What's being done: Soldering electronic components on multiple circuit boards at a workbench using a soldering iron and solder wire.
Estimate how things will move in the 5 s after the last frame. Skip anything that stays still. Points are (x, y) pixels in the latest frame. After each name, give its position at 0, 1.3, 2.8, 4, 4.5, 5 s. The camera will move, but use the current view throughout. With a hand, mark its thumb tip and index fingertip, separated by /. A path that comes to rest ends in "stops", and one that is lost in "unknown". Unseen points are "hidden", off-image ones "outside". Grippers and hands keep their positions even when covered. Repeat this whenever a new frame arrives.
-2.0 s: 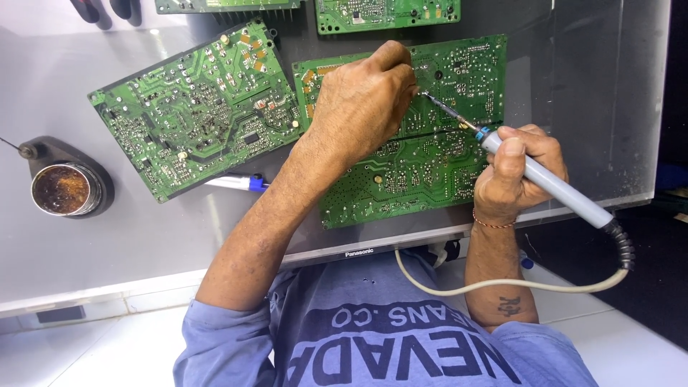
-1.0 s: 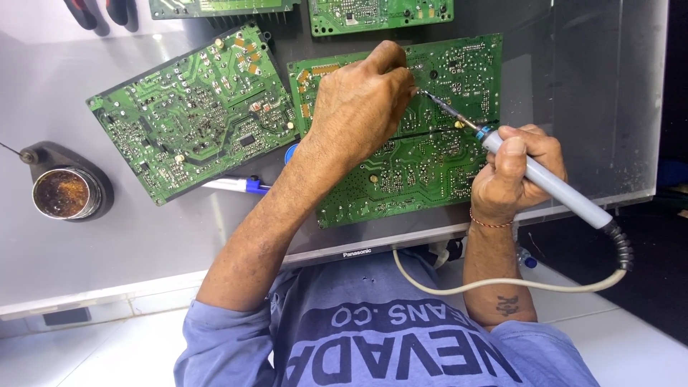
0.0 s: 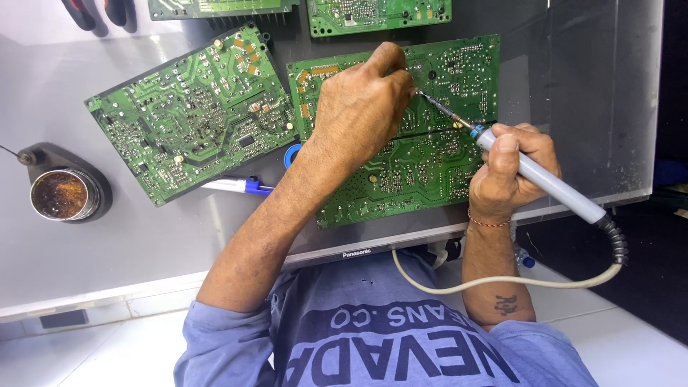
grey soldering iron: (528, 168) (528, 168) hidden (518, 38) (453, 89) (447, 120)
solder wire: (416, 91) (416, 92) (389, 77) (245, 126) (140, 156) (127, 216)
green circuit board with dark edges: (192, 114) (192, 114) (192, 114) (187, 115) (116, 119) (132, 110)
left hand: (411, 85)/(392, 92) (413, 88)/(397, 88) (383, 80)/(395, 89) (228, 132)/(239, 131) (121, 159)/(126, 153) (99, 228)/(112, 224)
right hand: (507, 138)/(499, 137) (508, 141)/(501, 143) outside (543, 46)/(526, 20) (437, 69)/(426, 42) (435, 115)/(428, 76)

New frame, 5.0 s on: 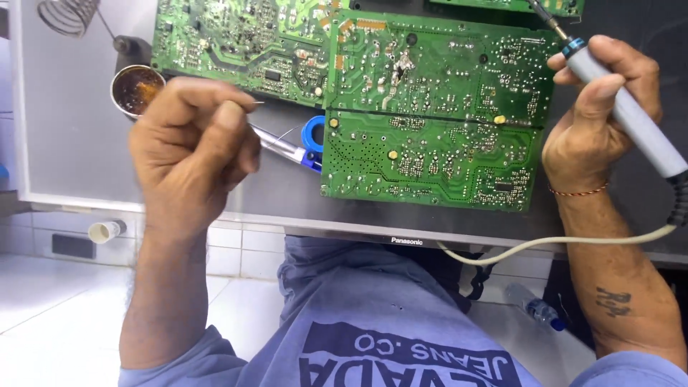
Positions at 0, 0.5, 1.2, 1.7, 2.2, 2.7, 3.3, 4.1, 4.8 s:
grey soldering iron: (613, 95) (654, 94) outside outside (687, 66) (669, 74) (660, 81) (654, 86) (655, 85)
solder wire: (261, 105) (396, 71) (458, 59) (486, 47) (342, 108) (344, 108) (351, 107) stops
left hand: (234, 108)/(245, 109) (378, 80)/(379, 83) (479, 68)/(481, 69) (505, 48)/(490, 61) (494, 67)/(493, 69) (487, 64)/(484, 66) (487, 62)/(479, 67) stops
right hand: (609, 81)/(596, 44) (637, 70)/(637, 38) outside/(682, 232) outside (685, 46)/(659, 55) (676, 54)/(656, 66) (658, 63)/(643, 71) (651, 67)/(634, 72) (650, 67)/(636, 71)

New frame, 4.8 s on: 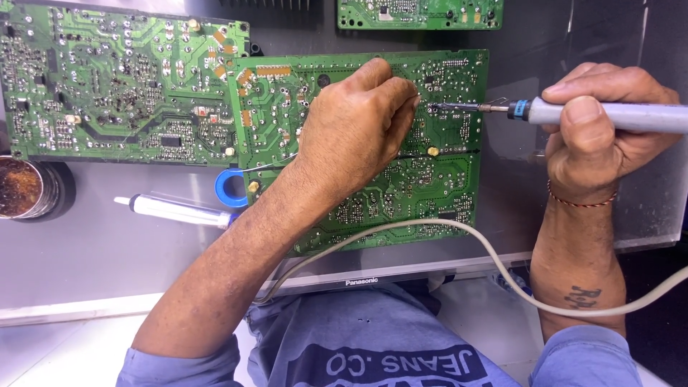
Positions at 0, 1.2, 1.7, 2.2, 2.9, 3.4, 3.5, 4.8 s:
solder wire: (269, 166) (369, 81) (273, 169) stops
left hand: (410, 99)/(404, 102) (418, 71)/(413, 61) (425, 96)/(409, 112) (414, 86)/(403, 113) (419, 78)/(406, 104) (421, 79)/(409, 104) (420, 80)/(409, 105) (413, 95)/(414, 107)
right hand: (575, 98)/(562, 93) (600, 101)/(583, 100) (580, 102)/(567, 99) (575, 102)/(562, 99) stops

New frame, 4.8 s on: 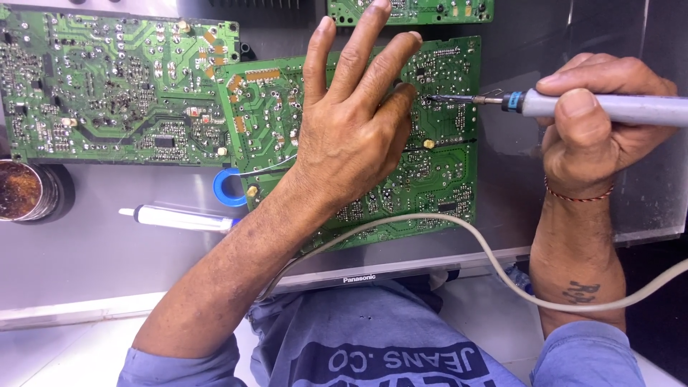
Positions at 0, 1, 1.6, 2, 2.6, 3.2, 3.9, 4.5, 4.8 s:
left hand: (401, 88)/(403, 100) (407, 82)/(402, 103) (408, 79)/(402, 104) (404, 81)/(400, 107) (407, 81)/(405, 102) (413, 78)/(406, 97) stops

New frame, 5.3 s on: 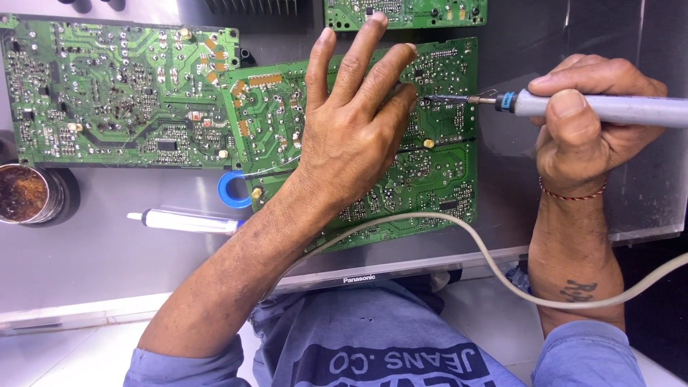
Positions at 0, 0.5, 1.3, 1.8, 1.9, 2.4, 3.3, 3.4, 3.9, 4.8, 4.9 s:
grey soldering iron: (566, 106) (588, 92) (591, 91) (599, 85) (598, 86) (578, 97) (568, 100) (568, 100) (567, 101) (562, 118) (561, 118)
solder wire: (272, 169) (276, 163) (289, 192) (271, 188) (266, 179) (270, 172) (272, 173) (272, 172) (271, 173) stops
left hand: (409, 82)/(406, 99) (407, 89)/(405, 93) (415, 104)/(417, 100) (429, 103)/(418, 101) (421, 99)/(412, 99) (421, 99)/(409, 95) (414, 93)/(397, 103) (414, 94)/(398, 101) (413, 97)/(399, 102) stops
right hand: (556, 94)/(545, 86) (591, 76)/(571, 79) (598, 73)/(570, 73) (614, 68)/(586, 68) (614, 68)/(586, 66) (585, 80)/(566, 81) (564, 84)/(548, 81) (564, 85)/(549, 82) (562, 85)/(547, 82) (557, 106)/(548, 96) (558, 106)/(550, 97)

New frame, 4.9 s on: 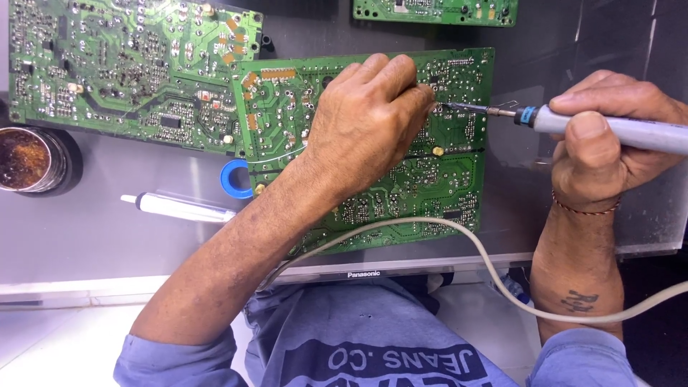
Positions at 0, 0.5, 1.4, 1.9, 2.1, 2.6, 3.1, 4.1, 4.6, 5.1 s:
grey soldering iron: (582, 126) (585, 126) (601, 124) (589, 124) (584, 123) stops
left hand: (432, 92)/(418, 100) (432, 95)/(418, 101) (438, 100)/(428, 101) (441, 107)/(427, 107) (438, 104)/(425, 109) (436, 103)/(424, 108) (434, 99)/(420, 106) (427, 100)/(415, 110) stops
right hand: (580, 113)/(569, 106) (582, 112)/(569, 103) (602, 110)/(579, 102) (585, 109)/(564, 102) (579, 107)/(563, 102) (581, 106)/(564, 101) (584, 109)/(568, 102) (575, 109)/(558, 101) stops

